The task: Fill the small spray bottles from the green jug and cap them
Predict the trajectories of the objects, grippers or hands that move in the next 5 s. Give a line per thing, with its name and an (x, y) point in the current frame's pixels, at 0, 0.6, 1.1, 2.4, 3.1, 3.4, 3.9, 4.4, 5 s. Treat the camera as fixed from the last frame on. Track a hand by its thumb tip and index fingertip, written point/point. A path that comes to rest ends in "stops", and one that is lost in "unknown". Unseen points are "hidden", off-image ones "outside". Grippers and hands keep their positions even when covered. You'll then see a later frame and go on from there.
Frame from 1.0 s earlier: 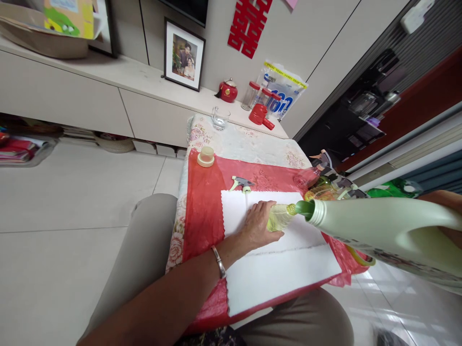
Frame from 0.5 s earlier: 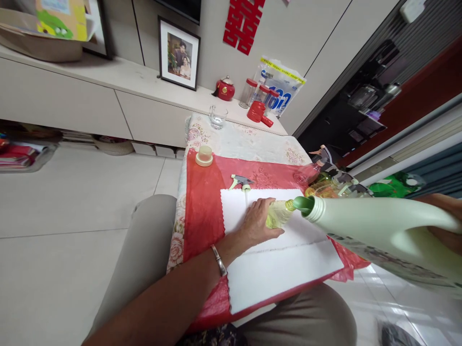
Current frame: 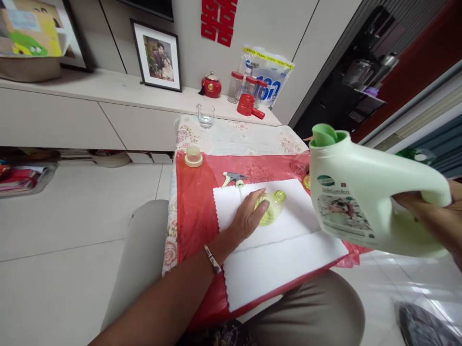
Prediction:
pale green detergent jug: (368, 197) (306, 167) (291, 172) (307, 163) stops
grey and green trigger spray head: (233, 178) (233, 178) (235, 177) (256, 176) (294, 186) (333, 189) (406, 181) (328, 175) (291, 184)
left hand: (266, 202)/(265, 191) (245, 196)/(245, 187) (240, 199)/(243, 188) (253, 197)/(247, 191) (282, 206)/(274, 200) (297, 206)/(296, 200) (275, 173)/(278, 175) (277, 198)/(279, 191) (279, 199)/(276, 188)
right hand: (393, 194)/(401, 183) (316, 180)/(318, 182) (303, 182)/(304, 183) (287, 205)/(280, 183) (341, 199)/(325, 170) (345, 201)/(332, 208) (394, 189)/(383, 212) (330, 183)/(320, 193) (303, 191)/(298, 202)

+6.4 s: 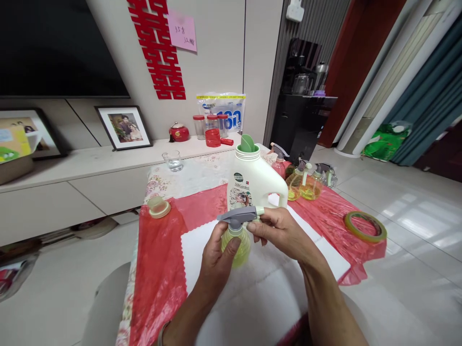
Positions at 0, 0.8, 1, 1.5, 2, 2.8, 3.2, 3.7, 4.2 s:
small clear yellow spray bottle: (237, 247) (236, 249) (237, 248) (231, 247) (233, 248) (231, 249) stops
left hand: (237, 236)/(237, 222) (234, 232)/(233, 218) (235, 233)/(235, 217) (236, 232)/(237, 219) (234, 232)/(240, 220) (228, 232)/(232, 224) (228, 232)/(234, 225) (226, 232)/(232, 225) (223, 234)/(224, 224)
right hand: (245, 225)/(252, 235) (240, 232)/(244, 229) (240, 233)/(248, 230) (255, 213)/(251, 213) (233, 229)/(234, 222) (231, 234)/(231, 226) (252, 232)/(238, 231) (232, 234)/(240, 235) (227, 236)/(233, 229)

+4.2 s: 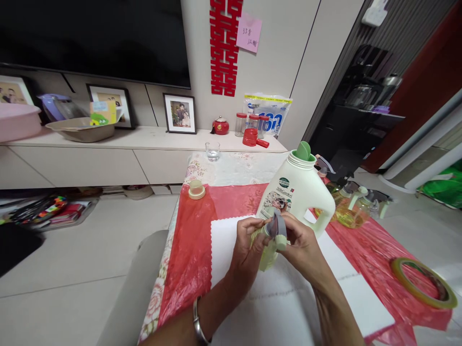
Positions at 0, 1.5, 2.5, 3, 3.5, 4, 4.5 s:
grey and green trigger spray head: (278, 230) (272, 221) stops
left hand: (263, 234)/(261, 224) (265, 235)/(269, 222) (266, 239)/(268, 224) (265, 237)/(269, 225) (269, 242)/(270, 224) (269, 240)/(270, 222) (282, 242)/(271, 227)

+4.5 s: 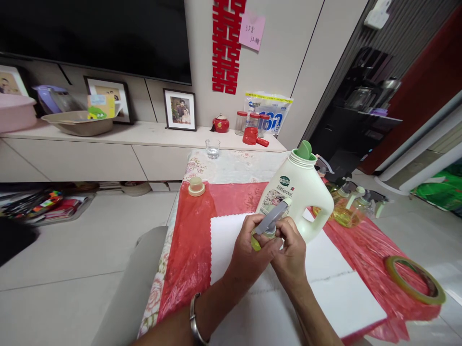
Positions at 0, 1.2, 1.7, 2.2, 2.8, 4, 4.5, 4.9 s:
grey and green trigger spray head: (271, 218) (280, 222) (281, 225) stops
left hand: (281, 238)/(271, 223) (273, 235)/(270, 227) (274, 237)/(270, 226) (270, 236)/(266, 222) (276, 241)/(268, 222) (274, 238)/(271, 223) (273, 239)/(271, 222) (269, 235)/(270, 221)
right hand: (263, 232)/(269, 234) (259, 243)/(260, 236) (258, 244)/(261, 240) (257, 246)/(266, 232) (263, 245)/(266, 232) (261, 244)/(258, 236) (262, 243)/(260, 241) (258, 248)/(258, 241)

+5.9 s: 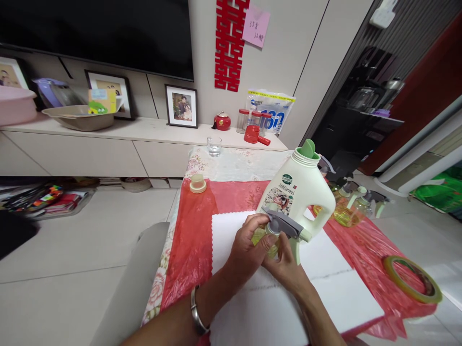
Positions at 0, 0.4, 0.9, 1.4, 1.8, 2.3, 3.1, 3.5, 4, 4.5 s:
small clear yellow spray bottle: (266, 240) (285, 237) (298, 263) (300, 271) (297, 260) (297, 257) (299, 262) (297, 257) (295, 250) (299, 256)
grey and green trigger spray head: (284, 224) (333, 213) (339, 222) (340, 225) (338, 224) (351, 221) (353, 219) (350, 218) (347, 217) (357, 218)
left hand: (275, 234)/(272, 221) (301, 270)/(276, 213) (311, 310)/(303, 248) (318, 324)/(313, 240) (312, 301)/(299, 239) (308, 280)/(300, 246) (301, 268)/(306, 251) (306, 269)/(293, 246) (308, 273)/(288, 239) (300, 262)/(291, 240)
right hand: (259, 246)/(264, 231) (280, 240)/(289, 211) (322, 231)/(301, 218) (320, 236)/(303, 232) (317, 229)/(306, 224) (331, 225)/(316, 223) (336, 223)/(317, 223) (334, 222)/(316, 221) (328, 220)/(314, 219) (338, 222)/(321, 220)

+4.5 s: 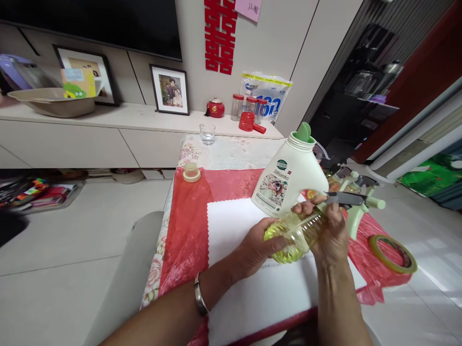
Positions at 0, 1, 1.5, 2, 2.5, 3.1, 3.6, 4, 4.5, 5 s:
small clear yellow spray bottle: (292, 237) (293, 246) (292, 243) (292, 245) (294, 248) (290, 241) (291, 245) (289, 241) (287, 240) (289, 244)
grey and green trigger spray head: (348, 200) (341, 210) (339, 208) (338, 209) (343, 211) (337, 207) (331, 209) (329, 209) (326, 208) (320, 210)
left hand: (292, 243)/(285, 224) (303, 286)/(289, 231) (304, 281)/(288, 227) (304, 284)/(287, 229) (304, 288)/(289, 232) (302, 278)/(282, 219) (304, 283)/(288, 229) (299, 275)/(283, 225) (297, 272)/(281, 222) (300, 277)/(284, 226)
right hand: (330, 204)/(314, 204) (319, 219)/(307, 214) (315, 214)/(305, 212) (315, 216)/(306, 214) (318, 219)/(308, 218) (313, 212)/(306, 211) (309, 218)/(301, 214) (306, 213)/(300, 211) (303, 214)/(299, 210) (297, 218)/(298, 219)

